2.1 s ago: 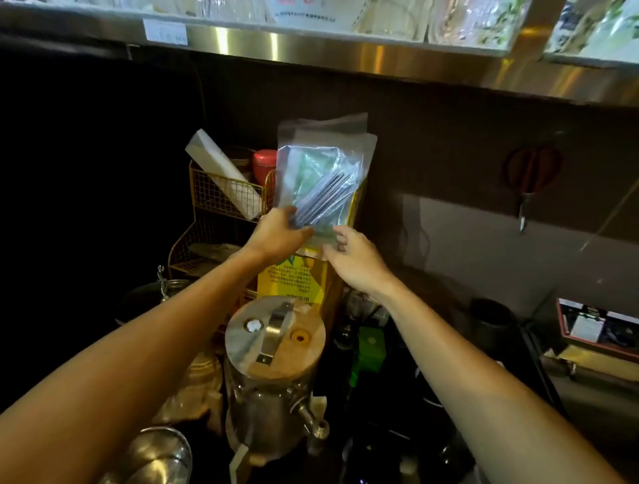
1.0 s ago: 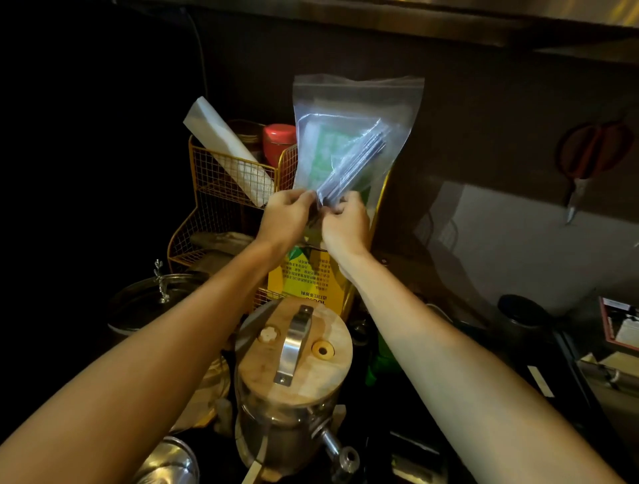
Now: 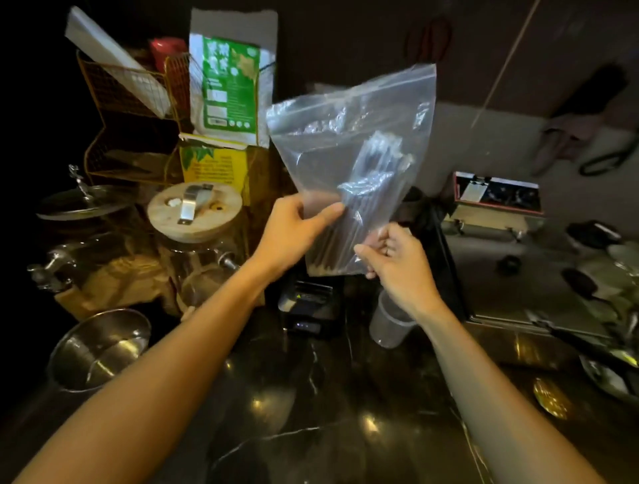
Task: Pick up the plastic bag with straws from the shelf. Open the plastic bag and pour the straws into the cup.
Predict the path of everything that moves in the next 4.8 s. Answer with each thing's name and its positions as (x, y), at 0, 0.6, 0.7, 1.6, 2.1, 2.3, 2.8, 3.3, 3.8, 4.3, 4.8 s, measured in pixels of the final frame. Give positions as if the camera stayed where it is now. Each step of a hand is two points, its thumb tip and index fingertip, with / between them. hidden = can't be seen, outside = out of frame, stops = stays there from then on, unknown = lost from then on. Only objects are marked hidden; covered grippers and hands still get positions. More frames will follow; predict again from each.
clear plastic zip bag: (354, 170) (393, 327) (393, 342) (417, 389) (436, 383) (440, 385) (441, 393) (442, 391) (436, 389) (433, 386) (427, 384)
bunch of wrapped brown straws: (359, 202) (403, 356) (400, 374) (420, 413) hidden hidden hidden hidden hidden hidden hidden
left hand: (339, 212)/(342, 208) (386, 358)/(383, 343) (386, 370)/(385, 357) (400, 364)/(408, 347) (435, 376)/(440, 357) (448, 373)/(453, 373) (446, 390)/(452, 389) (440, 382)/(447, 391) (437, 383)/(446, 393) (416, 380)/(417, 392) (439, 379)/(430, 361)
right hand: (359, 252)/(370, 253) (408, 392)/(421, 377) (419, 405)/(432, 379) (455, 364)/(456, 373) (448, 354)/(436, 368) (444, 359)/(440, 379) (441, 371)/(438, 388) (443, 370)/(447, 393) (438, 381)/(433, 397) (451, 387)/(453, 409) (443, 371)/(443, 383)

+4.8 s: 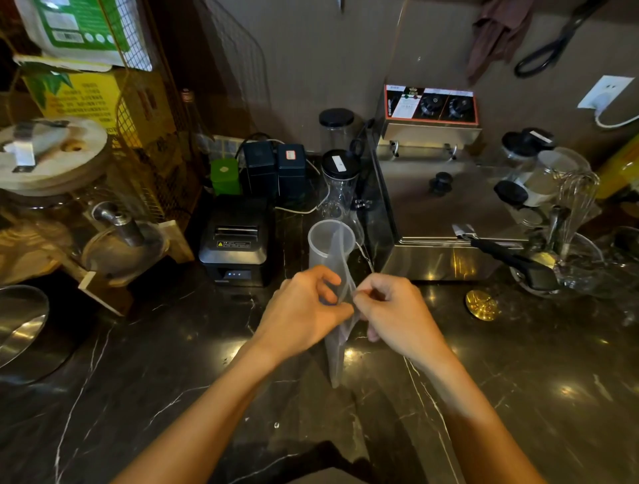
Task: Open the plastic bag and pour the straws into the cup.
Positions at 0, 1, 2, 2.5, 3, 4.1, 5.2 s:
clear plastic zip bag: (339, 311) (340, 313) (341, 312) (339, 297) (335, 271) (385, 222) (368, 181)
bunch of wrapped brown straws: hidden (345, 310) (338, 304) (331, 296) (347, 274) (407, 239) (389, 197)
left hand: (351, 305)/(344, 289) (328, 294)/(330, 301) (317, 260)/(321, 269) (347, 252)/(355, 255) (324, 222)/(332, 217) (306, 198)/(317, 182) (309, 214)/(314, 219)
right hand: (356, 296)/(355, 308) (357, 278)/(371, 296) (383, 283)/(388, 306) (374, 320)/(376, 293) (362, 306)/(355, 299) (449, 251)/(446, 235) (429, 155)/(429, 174)

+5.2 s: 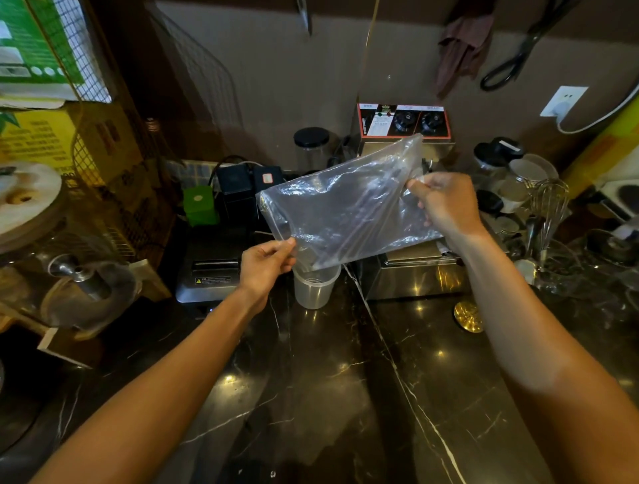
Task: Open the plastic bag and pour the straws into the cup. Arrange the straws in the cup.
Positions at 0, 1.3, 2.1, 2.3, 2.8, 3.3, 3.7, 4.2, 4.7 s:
clear plastic zip bag: (349, 208) (329, 199) (317, 179) (319, 171) (318, 164) (344, 190) (349, 323) (405, 376) (422, 365)
bunch of wrapped brown straws: (371, 218) (333, 227) (321, 229) (320, 231) (316, 246) stops
left hand: (291, 244)/(297, 248) (296, 263)/(301, 265) (304, 259)/(309, 259) (303, 256)/(308, 255) (301, 252)/(307, 250) (259, 235)/(269, 241) (276, 311)/(280, 313) (351, 353)/(351, 348) (372, 341)/(360, 328)
right hand: (409, 179)/(411, 199) (363, 147)/(363, 155) (342, 105)/(345, 111) (347, 93)/(350, 100) (351, 79)/(355, 89) (425, 151)/(420, 170) (414, 316)/(404, 327) (472, 382)/(464, 392) (484, 380)/(488, 383)

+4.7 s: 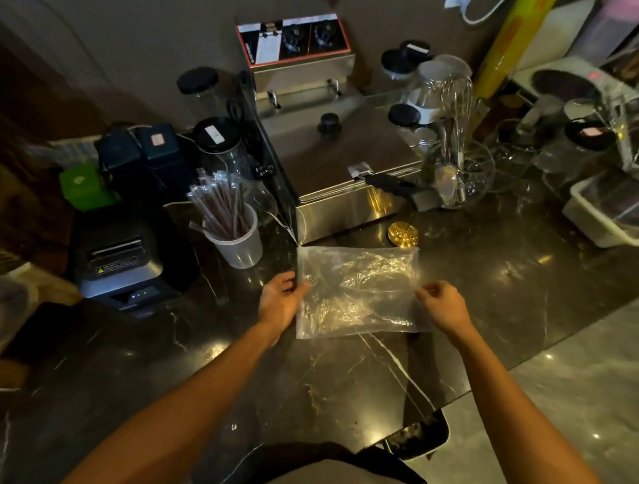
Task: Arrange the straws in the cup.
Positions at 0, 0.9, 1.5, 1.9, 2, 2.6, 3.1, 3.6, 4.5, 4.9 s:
clear plastic zip bag: (359, 291) (344, 293) stops
bunch of wrapped brown straws: (223, 207) (223, 207) (215, 233) (235, 280) (232, 278) (222, 273) (224, 281) (229, 280) (225, 282) (226, 286)
translucent plastic cup: (238, 242) (236, 244) (231, 272) (244, 314) (240, 314) stops
left hand: (307, 283)/(296, 274) (218, 234)/(221, 247) (219, 267)/(217, 272) (225, 311)/(220, 320) (220, 308)/(210, 312) (235, 285)/(235, 285) (222, 282)/(216, 288) (226, 282)/(218, 272) (228, 272)/(217, 268) (223, 273)/(214, 280)
right hand: (416, 289)/(422, 291) (249, 227)/(254, 231) (251, 250)/(248, 248) (266, 297)/(269, 291) (262, 294)/(271, 286) (234, 274)/(239, 275) (234, 263)/(244, 268) (235, 276)/(236, 267) (219, 240)/(217, 236) (212, 247)/(214, 249)

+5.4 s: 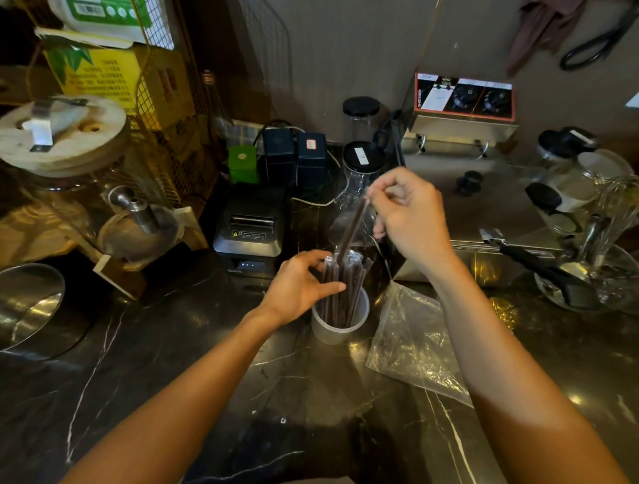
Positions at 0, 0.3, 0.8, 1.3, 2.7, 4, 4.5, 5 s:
single wrapped brown straw: (352, 230) (369, 209) (390, 202) (368, 213) hidden hidden hidden hidden
left hand: (340, 287)/(335, 258) (344, 275)/(326, 233) (341, 243)/(335, 222) (318, 220)/(325, 214) (343, 268)/(341, 242) (336, 287)/(342, 272) (339, 280)/(335, 281) (320, 287)/(321, 291)
right hand: (371, 191)/(371, 196) (411, 158)/(413, 157) (450, 164)/(447, 162) (437, 210)/(435, 208) (344, 282)/(356, 284) (345, 288)/(344, 275) (349, 282)/(346, 282) (358, 299)/(360, 302)

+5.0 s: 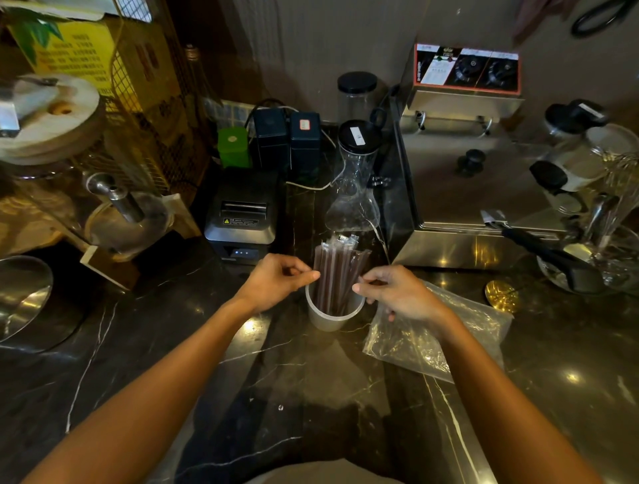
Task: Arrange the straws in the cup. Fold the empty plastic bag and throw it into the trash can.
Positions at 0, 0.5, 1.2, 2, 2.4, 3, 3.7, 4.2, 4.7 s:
clear plastic zip bag: (439, 334) (439, 334) (439, 334) (439, 331) (448, 343) (396, 313) (362, 345) (364, 346) (361, 337)
bunch of wrapped brown straws: (338, 273) (343, 244) (349, 207) stops
translucent plastic cup: (333, 306) (339, 274) (346, 241) stops
left hand: (315, 275)/(316, 279) (316, 245)/(318, 243) (324, 214)/(326, 213) (380, 295)/(366, 290) (404, 322)/(396, 324) (350, 280)/(361, 293) (336, 318)/(329, 333) (333, 334)/(327, 342) (326, 337)/(318, 294)
right hand: (354, 286)/(356, 288) (362, 245)/(360, 249) (372, 218)/(367, 218) (419, 295)/(411, 297) (418, 351)/(416, 349) (406, 353)/(406, 324) (405, 336)/(395, 354) (402, 344)/(400, 360) (401, 350)/(406, 347)

